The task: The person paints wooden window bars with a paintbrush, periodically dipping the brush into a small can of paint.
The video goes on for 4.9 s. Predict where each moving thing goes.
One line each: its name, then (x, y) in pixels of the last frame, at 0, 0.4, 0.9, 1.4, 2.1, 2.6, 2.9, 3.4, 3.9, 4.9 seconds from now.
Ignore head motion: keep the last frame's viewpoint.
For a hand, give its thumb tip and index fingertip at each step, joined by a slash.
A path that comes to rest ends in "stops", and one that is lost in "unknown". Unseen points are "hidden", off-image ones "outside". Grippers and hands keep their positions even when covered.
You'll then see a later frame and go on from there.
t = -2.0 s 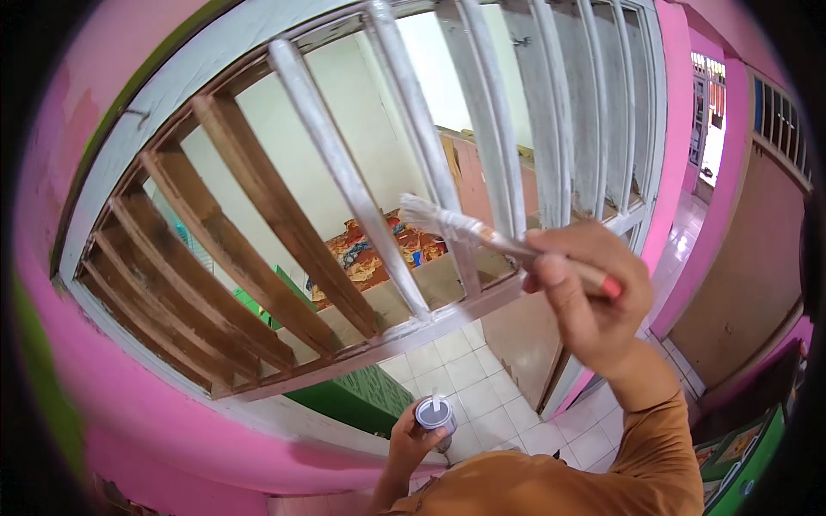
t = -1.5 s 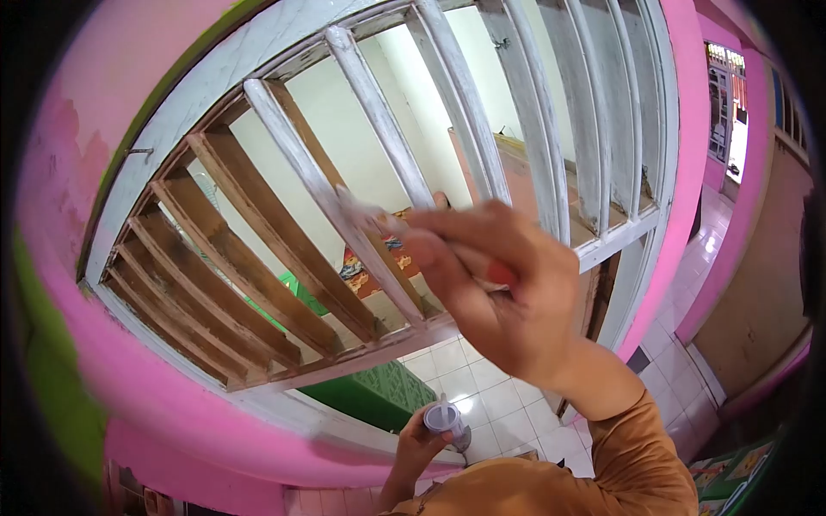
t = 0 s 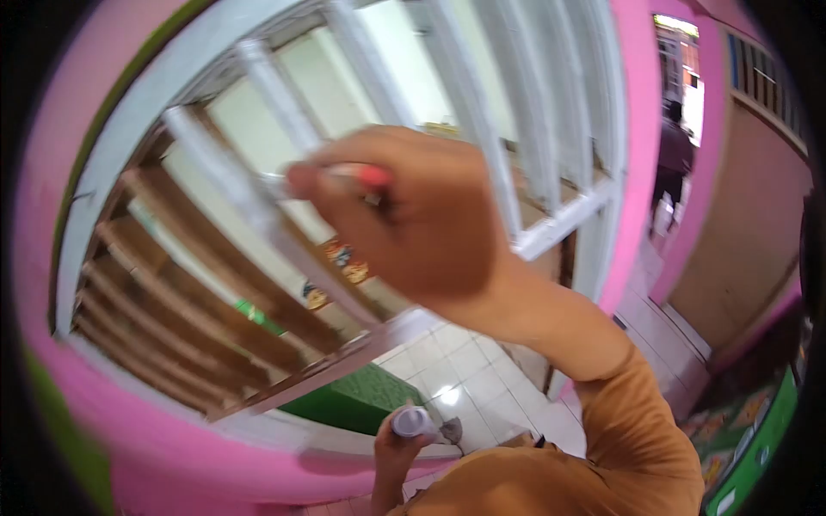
paintbrush with red-tipped wooden handle: (329, 179) (325, 191) (325, 195) (353, 216) (362, 185) (429, 123) (458, 198) (439, 183) (427, 167) (584, 204)
small paint can: (412, 423) (403, 418) (391, 423) (409, 414) (409, 421) (417, 416) (423, 415) (428, 410) (432, 408) (452, 380)
left hand: (431, 435)/(411, 409) (419, 431)/(400, 403) (401, 438)/(388, 407) (417, 430)/(408, 397) (422, 437)/(404, 407) (433, 430)/(412, 402) (440, 427)/(419, 400) (445, 424)/(424, 395) (448, 422)/(429, 391) (462, 398)/(445, 364)
right hand: (303, 182)/(337, 199) (306, 210)/(342, 220) (293, 219)/(315, 211) (300, 242)/(339, 220) (377, 176)/(380, 184) (465, 117)/(445, 116) (452, 200)/(438, 186) (446, 190)/(436, 178) (429, 173)/(422, 166) (670, 213)/(630, 192)

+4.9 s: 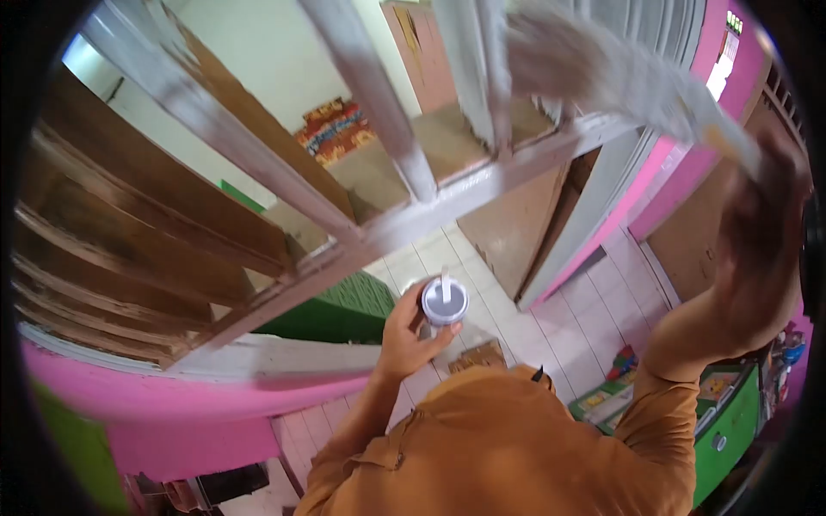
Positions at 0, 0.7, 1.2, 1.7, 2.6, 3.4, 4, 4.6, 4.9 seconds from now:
paintbrush with red-tipped wooden handle: (690, 114) (504, 276) (483, 283) (519, 273) (556, 257) (604, 165) (577, 80) (564, 113) (565, 133)
small paint can: (444, 301) (465, 290) (464, 299) (464, 294) hidden (467, 294) (457, 304) (450, 311) (451, 313)
left hand: (456, 325)/(436, 279) (476, 314)/(468, 267) (471, 325)/(466, 274) (474, 322)/(464, 269) unknown
right hand: (794, 185)/(751, 130) (515, 272)/(516, 270) (480, 284)/(488, 280) (546, 250)/(537, 262) (597, 231)/(577, 245) (648, 163)/(610, 162) (598, 80)/(580, 76) (564, 105)/(554, 92) (583, 132)/(570, 115)

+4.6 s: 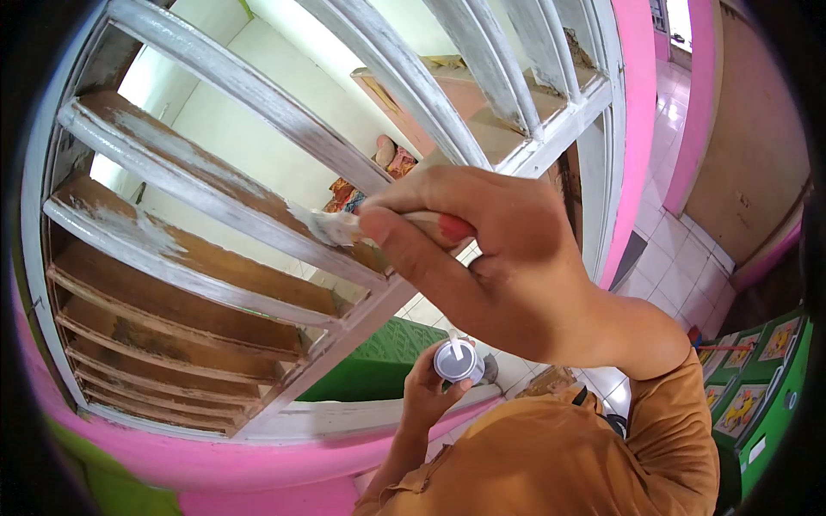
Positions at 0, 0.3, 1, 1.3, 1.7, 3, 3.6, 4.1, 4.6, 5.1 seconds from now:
paintbrush with red-tipped wooden handle: (394, 223) (404, 237) (403, 235) (410, 231) (404, 238) (424, 249) (356, 201) (318, 217) (289, 165) (332, 179)
right hand: (382, 223)/(387, 204) (418, 229)/(412, 214) (413, 241)/(406, 221) (422, 242)/(410, 225) (429, 247)/(416, 231) (447, 257)/(435, 241) (377, 192)/(365, 180) (323, 212)/(331, 195) (296, 154)/(321, 173) (329, 152)/(344, 149)

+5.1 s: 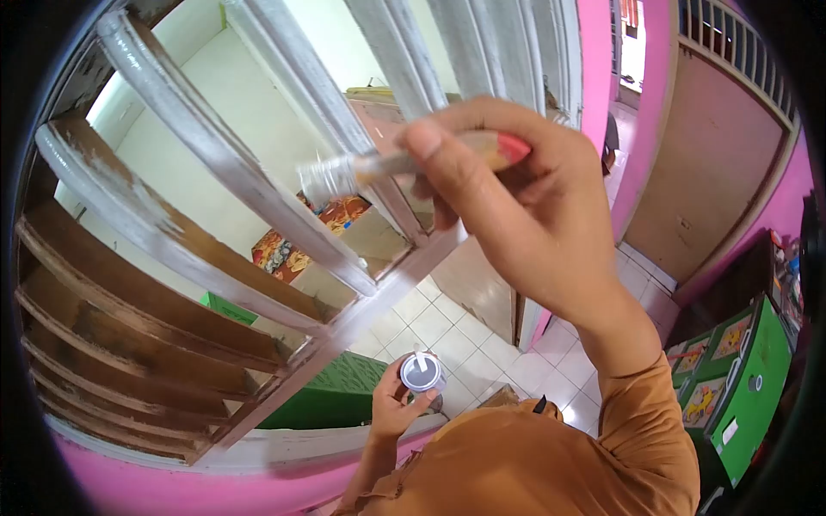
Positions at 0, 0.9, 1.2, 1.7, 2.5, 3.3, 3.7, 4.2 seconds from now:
paintbrush with red-tipped wooden handle: (400, 163) (326, 34) (338, 66) outside outside hidden hidden outside
right hand: (417, 136)/(405, 142) (365, 35)/(382, 91) (314, 61)/(342, 109) outside/(331, 5) outside unknown

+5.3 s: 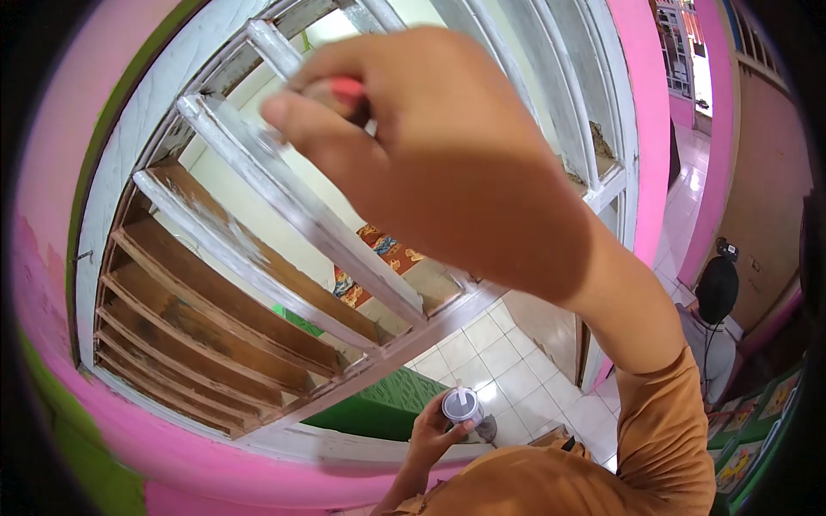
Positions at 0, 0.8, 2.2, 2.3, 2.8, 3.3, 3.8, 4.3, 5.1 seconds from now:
paintbrush with red-tipped wooden handle: (316, 101) (227, 137) (226, 322) (218, 334) (245, 331) (321, 356) (314, 341) (327, 339) (492, 386)
small paint can: (461, 406) (462, 409) (437, 421) (436, 421) (432, 422) (432, 421) (428, 421) (434, 419) (455, 402)
left hand: (473, 423)/(460, 390) (474, 427)/(461, 393) (444, 440)/(436, 406) (443, 440)/(436, 406) (441, 439)/(433, 408) (440, 438)/(432, 407) (437, 438)/(429, 407) (443, 435)/(433, 403) (468, 422)/(448, 383)
right hand: (300, 111)/(344, 126) (232, 138)/(259, 112) (225, 328)/(221, 323) (215, 342)/(215, 335) (248, 334)/(241, 329) (335, 369)/(312, 364) (335, 362)/(303, 351) (355, 369)/(317, 353) (508, 392)/(512, 376)

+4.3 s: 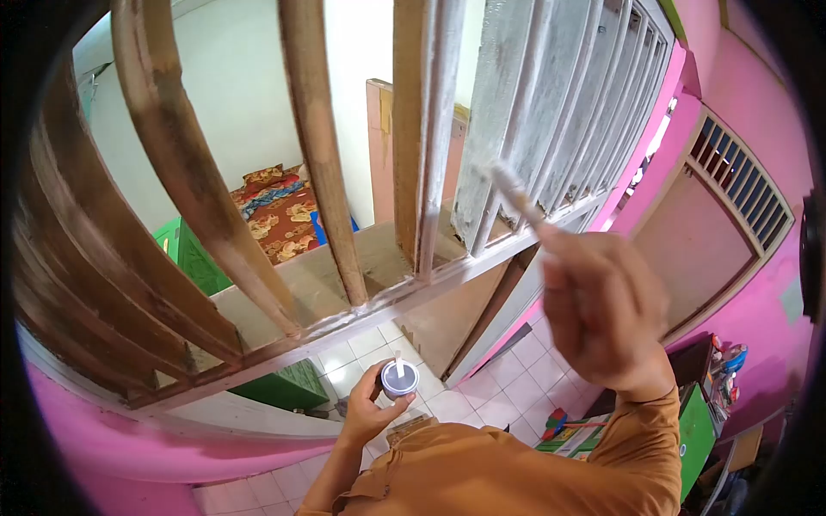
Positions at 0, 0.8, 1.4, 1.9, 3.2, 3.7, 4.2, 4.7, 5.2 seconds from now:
paintbrush with red-tipped wooden handle: (537, 222) (532, 325) (476, 341) (492, 319) (525, 302) (556, 244) (542, 229) (521, 237) (533, 250)
small paint can: (399, 379) (435, 357) (439, 357) (440, 354) (454, 340) (447, 354) (427, 369) stops
left hand: (412, 398)/(395, 361) (450, 380)/(426, 336) (454, 378)/(434, 338) (455, 373)/(434, 332) (471, 362)/(439, 314) (465, 377)/(437, 332) (444, 389)/(415, 349) (442, 392)/(414, 356) (441, 393)/(415, 357)
right hand: (540, 267)/(553, 232) (550, 329)/(552, 316) (476, 346)/(478, 334) (502, 308)/(500, 306) (554, 277)/(539, 286) (577, 238)/(564, 234) (546, 228)/(548, 217) (521, 245)/(526, 229) (537, 259)/(538, 244)

